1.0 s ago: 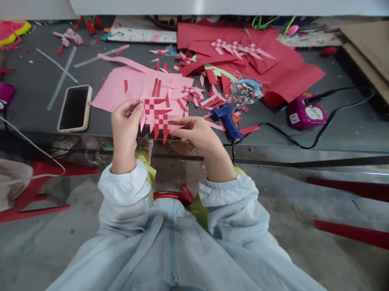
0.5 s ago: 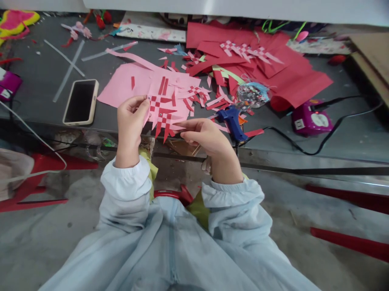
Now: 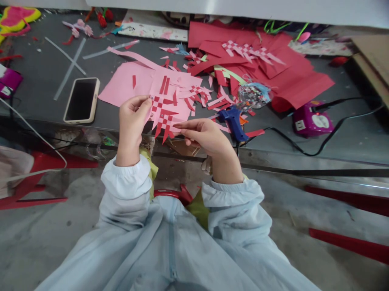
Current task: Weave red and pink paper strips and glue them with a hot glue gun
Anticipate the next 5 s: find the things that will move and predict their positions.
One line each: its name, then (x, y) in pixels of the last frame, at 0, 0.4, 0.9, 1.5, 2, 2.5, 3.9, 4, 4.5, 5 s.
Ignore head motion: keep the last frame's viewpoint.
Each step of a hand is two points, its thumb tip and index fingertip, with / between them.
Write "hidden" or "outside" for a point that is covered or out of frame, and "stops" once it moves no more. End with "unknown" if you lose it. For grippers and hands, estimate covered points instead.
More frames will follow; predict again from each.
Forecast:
left hand: (151, 100)/(152, 98) (151, 100)/(152, 99) (149, 94)/(151, 108) (150, 99)/(150, 96) (148, 102)/(149, 98) (152, 105)/(153, 101) (145, 102)/(150, 99) (145, 102)/(150, 99) (154, 104)/(152, 99) (153, 108)/(152, 100)
right hand: (180, 132)/(172, 128) (179, 132)/(171, 128) (179, 133)/(172, 128) (178, 130)/(172, 124) (176, 132)/(170, 125) (174, 122)/(175, 130) (176, 136)/(172, 130) (176, 136)/(172, 129) (177, 135)/(172, 128) (176, 142)/(172, 129)

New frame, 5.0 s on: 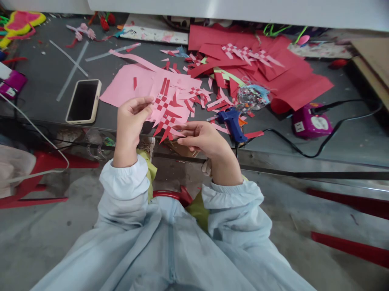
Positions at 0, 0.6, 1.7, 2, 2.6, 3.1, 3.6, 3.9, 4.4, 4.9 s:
chain of woven red and pink paper fish: (166, 112) (170, 114) (168, 117) (167, 115) (168, 114) (168, 114) (167, 117) (164, 115) (159, 113) (154, 113)
left hand: (153, 109)/(152, 101) (159, 111)/(157, 102) (161, 117)/(159, 103) (160, 115)/(156, 103) (160, 114)/(156, 104) (159, 114)/(155, 104) (163, 113)/(156, 109) (157, 104)/(150, 106) (151, 102)/(144, 104) (144, 109)/(134, 100)
right hand: (176, 143)/(172, 130) (170, 129)/(183, 137) (171, 130)/(185, 139) (171, 129)/(180, 141) (171, 133)/(177, 141) (172, 131)/(177, 140) (172, 135)/(180, 142) (173, 139)/(182, 143) (176, 138)/(179, 139) (181, 138)/(183, 141)

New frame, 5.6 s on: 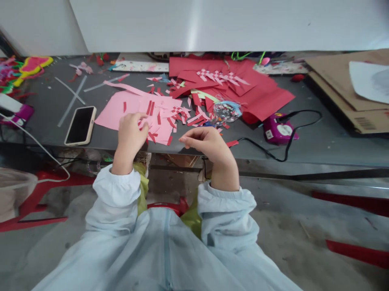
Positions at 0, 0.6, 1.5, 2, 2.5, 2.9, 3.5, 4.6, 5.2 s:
single woven red and pink paper fish: (177, 111) (178, 110) (176, 84) (165, 111) (161, 135) (162, 133) (159, 131) (166, 135) (159, 138)
left hand: (144, 124)/(147, 117) (171, 109)/(178, 104) (172, 94)/(173, 93) (161, 114)/(158, 108) (128, 140)/(128, 134) (129, 147)/(134, 142) (131, 154)/(142, 148) (132, 148)/(140, 144) (144, 146)/(146, 141)
right hand: (179, 141)/(183, 145) (194, 129)/(191, 135) (193, 129)/(191, 135) (177, 120)/(176, 123) (163, 134)/(174, 140) (164, 133)/(171, 120) (162, 131)/(168, 122) (171, 134)/(175, 127) (164, 136)/(168, 128)

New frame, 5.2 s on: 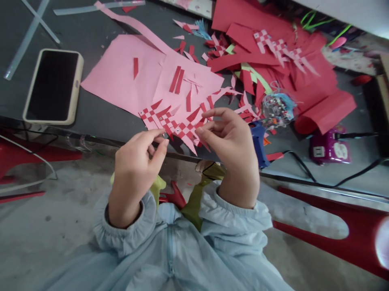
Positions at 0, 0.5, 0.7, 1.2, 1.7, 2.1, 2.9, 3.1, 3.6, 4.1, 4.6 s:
single woven red and pink paper fish: (185, 130) (181, 145) (189, 150) (203, 154) (197, 153) (196, 153) (189, 157) (186, 160) (183, 166) (179, 170) (178, 170)
blue hot glue gun: (258, 141) (258, 141) (258, 141) (252, 131) (250, 131) (297, 123) (277, 130) (256, 132) (244, 131) (240, 135) (234, 134)
left hand: (164, 142)/(165, 132) (173, 149)/(168, 156) (180, 152)/(173, 159) (194, 155)/(186, 160) (189, 152)/(181, 158) (187, 153)/(180, 160) (180, 157)/(177, 163) (173, 161)/(174, 165) (169, 164)/(168, 172) (167, 166)/(163, 175) (167, 166)/(162, 176)
right hand: (197, 131)/(204, 118) (200, 144)/(204, 136) (252, 140)/(255, 138) (251, 143)/(268, 139) (244, 139)/(256, 136) (287, 136)/(286, 133) (277, 142)/(261, 150) (260, 140)/(242, 150) (254, 138)/(232, 145) (248, 141)/(227, 152) (239, 138)/(224, 152)

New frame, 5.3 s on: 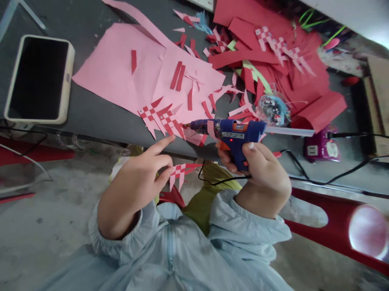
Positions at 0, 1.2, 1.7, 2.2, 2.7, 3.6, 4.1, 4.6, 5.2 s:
single woven red and pink paper fish: (179, 171) (179, 171) (179, 170) (180, 167) (179, 166) (179, 166) (179, 166) (179, 166) (184, 162)
blue hot glue gun: (235, 137) (231, 136) (238, 137) (237, 138) (234, 139) (239, 138) (230, 135) (238, 137) (276, 131)
left hand: (167, 167)/(162, 178) (167, 167)/(163, 178) (168, 166)/(164, 177) (169, 165)/(166, 174) (169, 165)/(165, 173) (169, 165)/(166, 174) (168, 165)/(164, 173) (168, 164)/(164, 173) (173, 160)/(170, 170)
right hand: (242, 142)/(222, 154) (239, 142)/(220, 155) (244, 145)/(227, 155) (245, 145)/(224, 153) (241, 145)/(228, 158) (245, 144)/(222, 153) (236, 141)/(219, 154) (245, 142)/(225, 154) (266, 148)/(257, 149)

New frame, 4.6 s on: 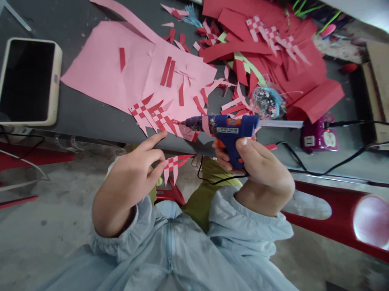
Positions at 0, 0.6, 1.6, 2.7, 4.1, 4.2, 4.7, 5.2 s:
single woven red and pink paper fish: (173, 163) (176, 159) (190, 155) (183, 126) (185, 125) stops
blue hot glue gun: (229, 132) (267, 124) (238, 121) stops
left hand: (161, 162)/(158, 171) (165, 158)/(163, 167) (182, 151)/(177, 156) (172, 143)/(176, 130) (174, 145)/(181, 129) stops
right hand: (235, 136)/(217, 150) (256, 141)/(249, 142) (192, 151)/(198, 156) (185, 120)/(194, 128) (190, 123)/(177, 122) (189, 125)/(176, 122) (191, 127)/(176, 122) (198, 132)/(178, 129)

